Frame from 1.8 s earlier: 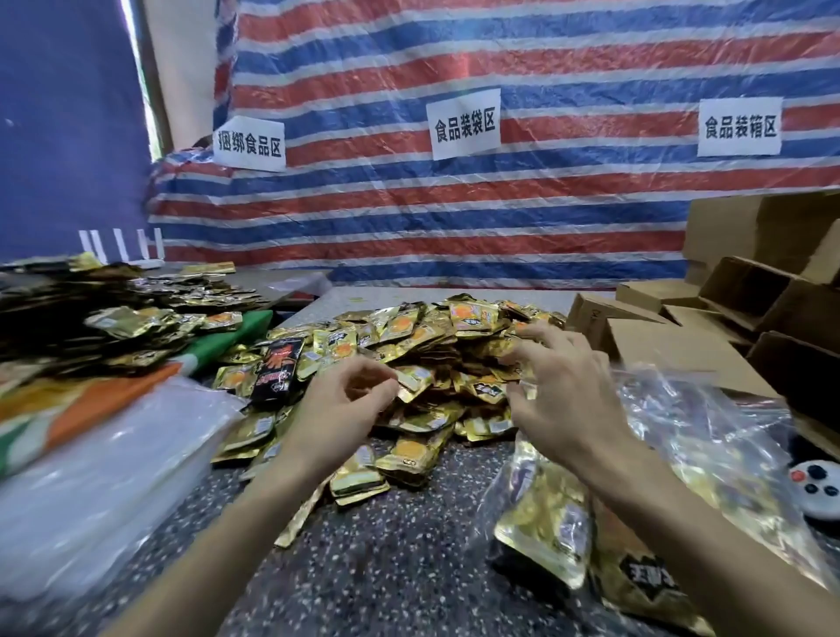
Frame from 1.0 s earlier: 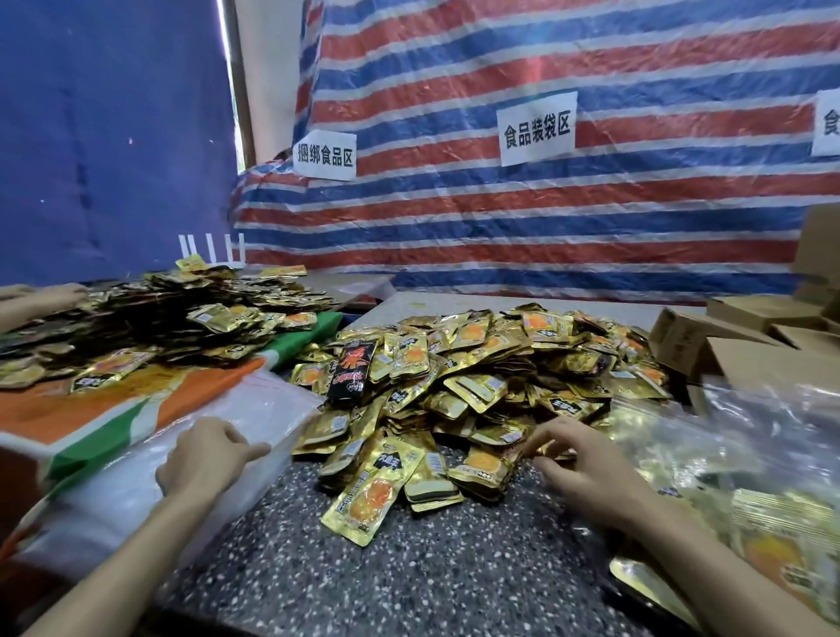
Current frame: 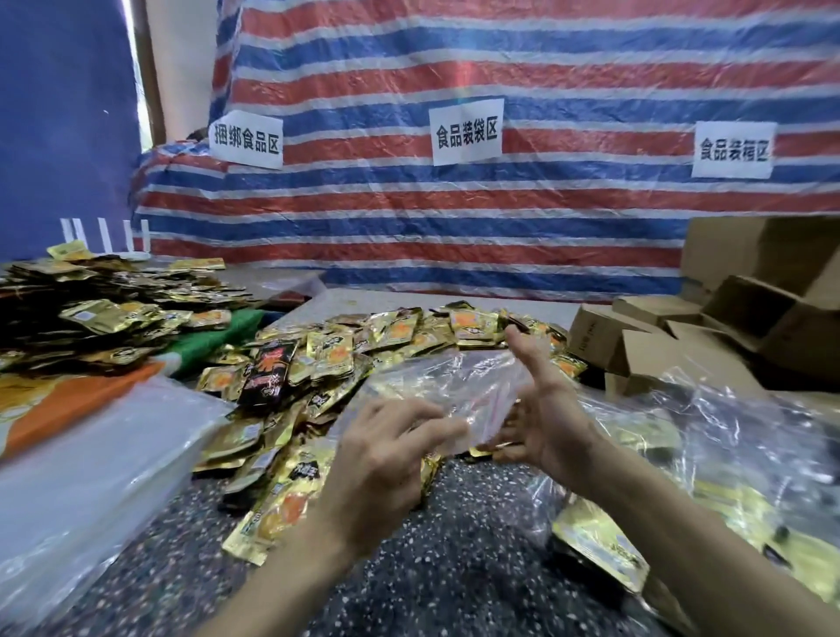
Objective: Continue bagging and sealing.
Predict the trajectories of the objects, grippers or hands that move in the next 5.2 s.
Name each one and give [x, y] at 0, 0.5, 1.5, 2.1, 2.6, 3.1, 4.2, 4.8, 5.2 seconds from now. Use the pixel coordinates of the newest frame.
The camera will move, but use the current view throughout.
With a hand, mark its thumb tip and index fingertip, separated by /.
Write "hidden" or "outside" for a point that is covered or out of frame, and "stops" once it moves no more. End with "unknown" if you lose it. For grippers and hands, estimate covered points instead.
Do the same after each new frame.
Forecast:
clear zip bag: [433, 398] [436, 443] [418, 452] [437, 462] [468, 489] [465, 481] [434, 464] [458, 483] [468, 481]
bundle of gold snack packets: [352, 490] [352, 490] [352, 490] [352, 490] [357, 498] [349, 426] [434, 469] [450, 513] [461, 515]
bundle of gold snack packets: [411, 470] [411, 470] [411, 470] [411, 470] [411, 470] [411, 470] hidden hidden [400, 487]
left hand: [419, 430]/[459, 419] [400, 456]/[435, 456] [390, 396]/[393, 437] [358, 416]/[331, 437] [327, 510]/[375, 461] [333, 385]/[348, 388] [436, 396]/[444, 373] [479, 444]/[429, 448] [410, 455]/[401, 446]
right hand: [496, 336]/[463, 389] [499, 435]/[498, 452] [498, 404]/[523, 395] [520, 429]/[515, 437] [548, 429]/[557, 446] [526, 444]/[543, 453] [490, 402]/[505, 396] [503, 400]/[526, 400] [529, 407]/[537, 411]

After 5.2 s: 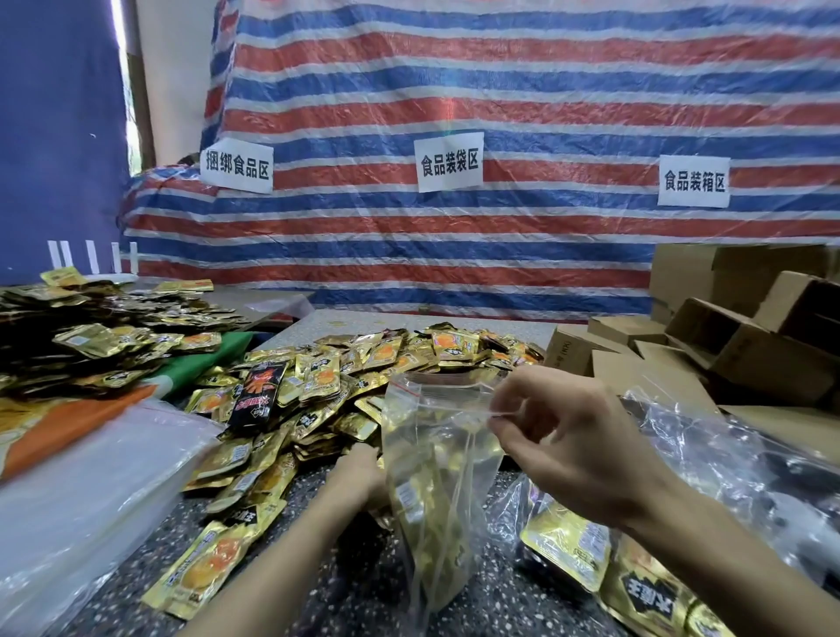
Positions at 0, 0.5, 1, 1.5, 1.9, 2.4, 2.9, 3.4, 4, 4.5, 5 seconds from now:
clear zip bag: [440, 489] [439, 486] [440, 506] [476, 506] [478, 513] [445, 529] [448, 509] [447, 504] [473, 504] [467, 480] [463, 482]
bundle of gold snack packets: [433, 519] [434, 525] [440, 534] [473, 545] [503, 559] [465, 558] [484, 540] [476, 545] [495, 550] [494, 519] [492, 517]
bundle of gold snack packets: [383, 502] [304, 422] [423, 332] [472, 465] [485, 546] [430, 559] [428, 560] [407, 546] [430, 548] [433, 521] [433, 522]
left hand: [393, 471]/[385, 463] [314, 385]/[287, 349] [426, 302]/[391, 271] [475, 354]/[457, 373] [414, 412]/[415, 419] [435, 405]/[389, 416] [380, 413]/[384, 405] [365, 390]/[367, 379] [376, 392]/[376, 395] [378, 385]/[379, 374] [380, 395]/[382, 389]
right hand: [493, 422]/[499, 426] [492, 410]/[489, 421] [482, 416]/[478, 423] [498, 389]/[489, 379] [505, 400]/[508, 400] [526, 481]/[526, 476] [526, 409]/[529, 399] [547, 403]/[534, 396] [548, 387]/[536, 373] [544, 383]/[523, 371] [548, 387]/[530, 384]

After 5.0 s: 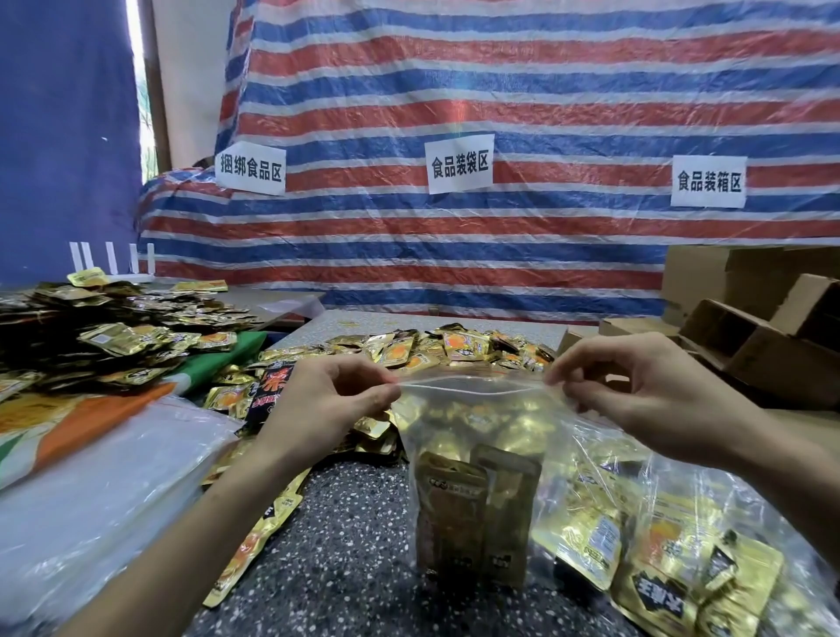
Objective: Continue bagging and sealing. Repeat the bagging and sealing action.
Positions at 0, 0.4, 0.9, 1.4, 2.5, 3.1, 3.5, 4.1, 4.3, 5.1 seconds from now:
clear zip bag: [476, 479] [479, 478] [479, 492] [473, 493] [471, 483] [477, 475] [570, 410] [620, 442] stops
bundle of gold snack packets: [505, 512] [507, 517] [509, 521] [504, 522] [504, 521] [513, 523] [583, 462] hidden hidden hidden
bundle of gold snack packets: [450, 515] [449, 517] [449, 521] [441, 519] [444, 519] [446, 512] [523, 426] hidden hidden hidden
left hand: [395, 394]/[397, 388] [407, 393]/[404, 391] [424, 396]/[422, 390] [412, 394]/[409, 394] [412, 382]/[415, 377] [418, 367]/[420, 367] [544, 303]/[556, 298] [509, 432]/[512, 419] [423, 445]/[432, 437] [125, 478]/[92, 522]
right hand: [560, 388]/[542, 385] [537, 385]/[531, 359] [420, 389]/[422, 396] [412, 387]/[421, 396] [555, 403]/[564, 410] [590, 414]/[616, 423] [669, 335]/[666, 352] [590, 386]/[614, 390] [508, 410]/[527, 418] [471, 492]/[475, 488]

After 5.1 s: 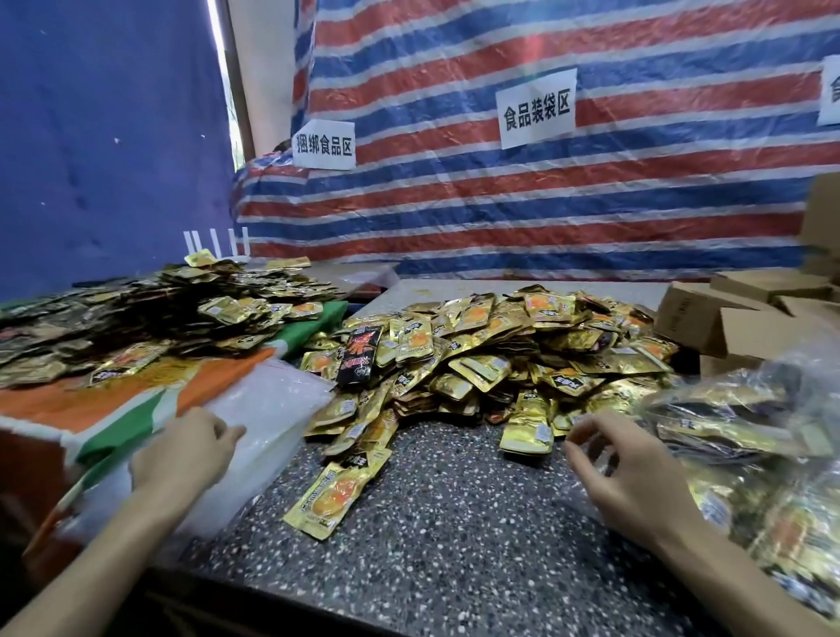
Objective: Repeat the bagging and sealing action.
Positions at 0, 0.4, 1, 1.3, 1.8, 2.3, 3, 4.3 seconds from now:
clear zip bag: [230, 433] [392, 330] [526, 449] [507, 458] [525, 462] [524, 511] [508, 493] [540, 388]
left hand: [243, 426]/[222, 462] [392, 378]/[408, 356] [553, 513]/[572, 524] [547, 533]/[584, 550] [581, 567]/[573, 543] [545, 470]/[546, 500] [459, 435]/[474, 448] [471, 349]/[475, 331]
right hand: [564, 455]/[569, 451] [566, 389]/[571, 410] [589, 411]/[586, 475] [569, 434]/[573, 493] [565, 470]/[573, 491] [580, 472]/[596, 486] [612, 472]/[543, 459] [569, 347]/[550, 357]

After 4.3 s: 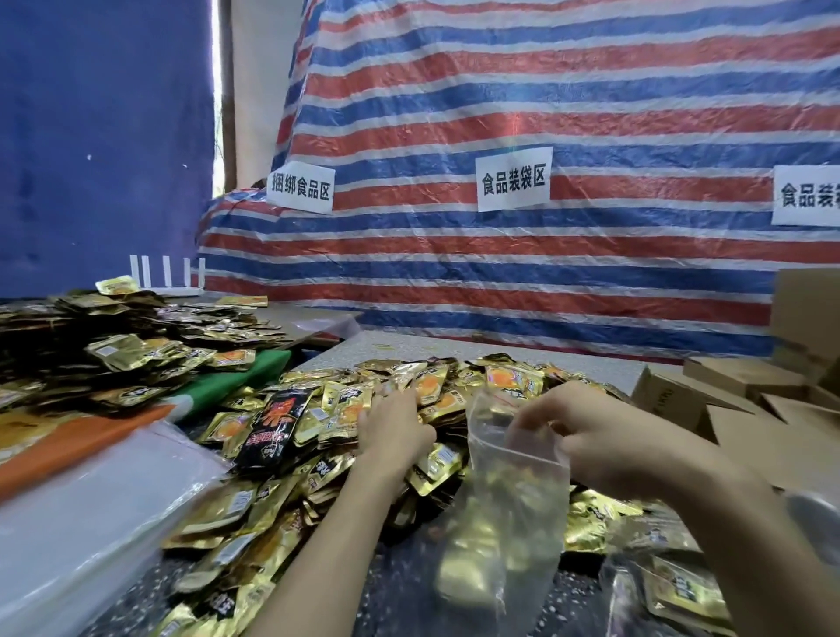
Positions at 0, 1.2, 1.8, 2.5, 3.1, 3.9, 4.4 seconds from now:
clear zip bag: [492, 512] [451, 490] [454, 522] [483, 449] [426, 417] [522, 486] [491, 432]
bundle of gold snack packets: [400, 410] [505, 365] [469, 408] [544, 348] [561, 349] [527, 378] [533, 357]
left hand: [415, 432]/[423, 408] [488, 363]/[496, 369] [481, 361]/[524, 334] [480, 383]/[488, 373] [411, 326]/[420, 353] [505, 377]/[507, 369] [477, 318]/[462, 339]
right hand: [534, 453]/[507, 468] [498, 354]/[481, 371] [467, 390]/[468, 417] [560, 324]/[522, 343] [578, 314]/[538, 327] [519, 385]/[511, 373] [548, 377]/[532, 334]

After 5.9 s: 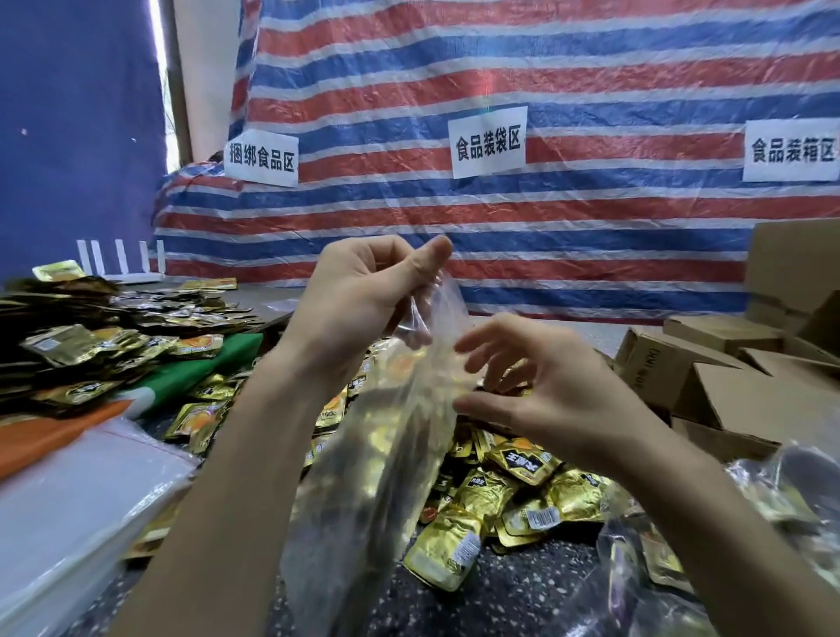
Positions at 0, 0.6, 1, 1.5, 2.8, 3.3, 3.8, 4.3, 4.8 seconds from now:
clear zip bag: [374, 466] [381, 459] [414, 502] [430, 488] [401, 510] [468, 501] [437, 504] [433, 482] [467, 500]
bundle of gold snack packets: [394, 512] [401, 517] [421, 540] [437, 525] [423, 545] [495, 531] [462, 528] [477, 549] [503, 531]
bundle of gold snack packets: hidden hidden [317, 401] [300, 411] [412, 260] [424, 269] [405, 256] [420, 431] [433, 551]
left hand: [448, 244]/[434, 285] [421, 244]/[412, 288] [362, 309]/[351, 345] [344, 414]/[305, 409] [414, 241]/[386, 177] [423, 245]/[411, 183] [426, 221]/[392, 166] [466, 348]/[470, 328] [400, 416]/[412, 418]
right hand: [448, 407]/[455, 345] [475, 373]/[482, 361] [462, 390]/[475, 398] [465, 362]/[471, 372] [430, 427]/[431, 431] [506, 369]/[464, 394] [485, 343]/[458, 355] [481, 320]/[483, 300] [490, 363]/[476, 336]

